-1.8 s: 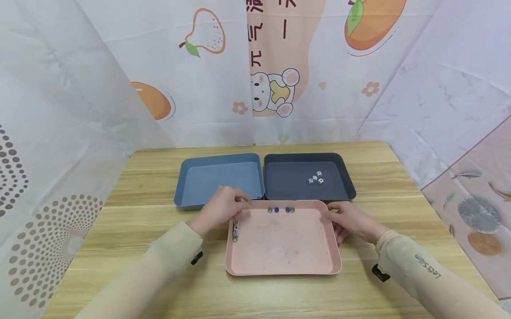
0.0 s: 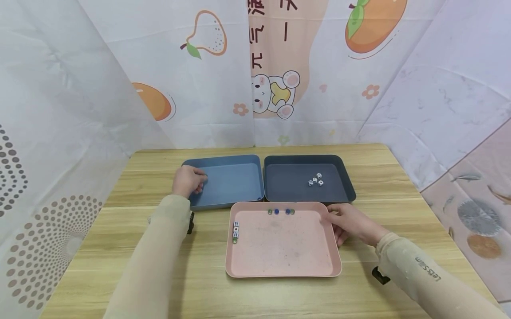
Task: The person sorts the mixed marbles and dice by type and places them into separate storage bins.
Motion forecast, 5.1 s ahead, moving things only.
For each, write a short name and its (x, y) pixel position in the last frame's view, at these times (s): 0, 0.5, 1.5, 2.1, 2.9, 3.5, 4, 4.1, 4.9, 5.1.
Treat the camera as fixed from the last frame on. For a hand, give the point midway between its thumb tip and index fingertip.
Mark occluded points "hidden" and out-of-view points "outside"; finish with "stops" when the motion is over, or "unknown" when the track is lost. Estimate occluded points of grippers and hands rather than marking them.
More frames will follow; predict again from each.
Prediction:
green glass marble: (206, 178) (206, 179) hidden hidden (202, 168) stops
left hand: (203, 178) (203, 179) (203, 172) (229, 174) (268, 201) (273, 208) (272, 211) (272, 211) (270, 212) (270, 215)

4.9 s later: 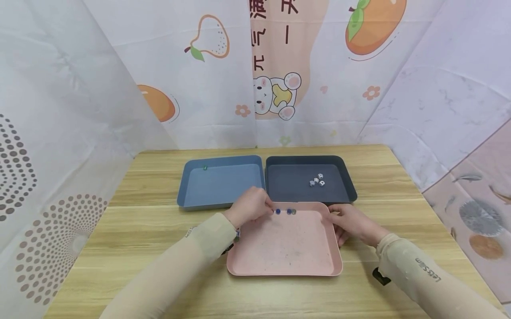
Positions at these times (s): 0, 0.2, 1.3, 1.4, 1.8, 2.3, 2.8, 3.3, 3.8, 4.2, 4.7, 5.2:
green glass marble: (272, 212) (271, 212) (269, 214) (269, 213) (267, 203) (244, 184) (227, 177) (219, 176) (217, 178) stops
left hand: (272, 211) (272, 214) (267, 221) (267, 220) (266, 205) (243, 186) (224, 178) (217, 176) (215, 178) stops

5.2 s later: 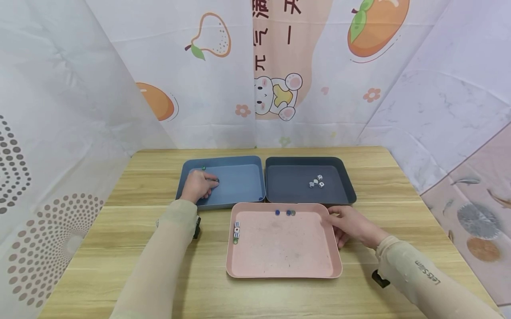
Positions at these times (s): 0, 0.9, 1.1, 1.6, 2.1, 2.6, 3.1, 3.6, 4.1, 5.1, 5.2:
green glass marble: (217, 181) hidden hidden (196, 170) stops
left hand: (215, 182) (213, 180) (209, 177) (202, 180) (227, 196) (255, 201) (270, 202) (277, 202) (279, 206) (284, 212) (284, 213)

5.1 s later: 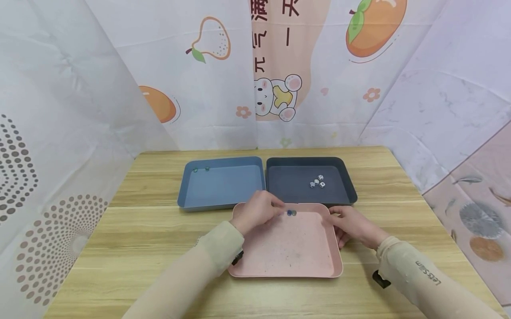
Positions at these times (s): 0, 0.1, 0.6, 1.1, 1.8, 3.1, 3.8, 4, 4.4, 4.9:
blue glass marble: hidden hidden (280, 213) (278, 213) (278, 211) (240, 179) (234, 183) (232, 185) (229, 185) (252, 190)
left hand: (285, 212) (284, 213) (281, 215) (275, 219) (276, 213) (239, 181) (232, 185) (230, 186) stops

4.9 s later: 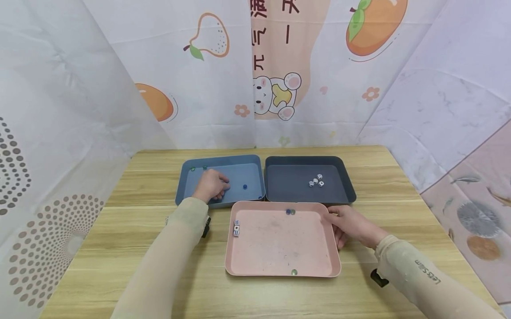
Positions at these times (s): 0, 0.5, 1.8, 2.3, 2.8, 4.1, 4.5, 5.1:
green glass marble: (294, 272) (294, 272) (294, 272) (294, 272) (294, 272) (294, 272) (321, 227) (315, 222)
left hand: (227, 186) (228, 185) (269, 198) (286, 212) (301, 222) (320, 229) (322, 231) (315, 225)

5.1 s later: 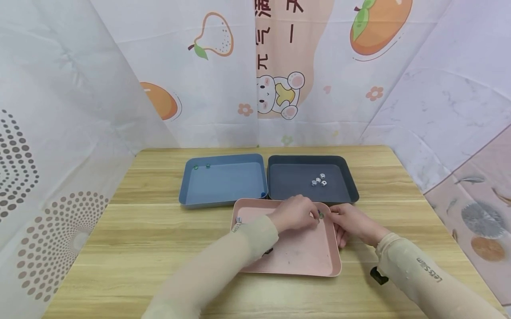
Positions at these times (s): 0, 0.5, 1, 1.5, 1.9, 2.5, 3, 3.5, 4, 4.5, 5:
green glass marble: (319, 218) (304, 206) (269, 176) (238, 162) (225, 164) (218, 171) (217, 174) (211, 170) (206, 165) stops
left hand: (318, 224) (304, 210) (270, 179) (237, 165) (222, 166) (216, 172) (214, 175) (217, 167) (255, 170) (285, 186) (302, 201)

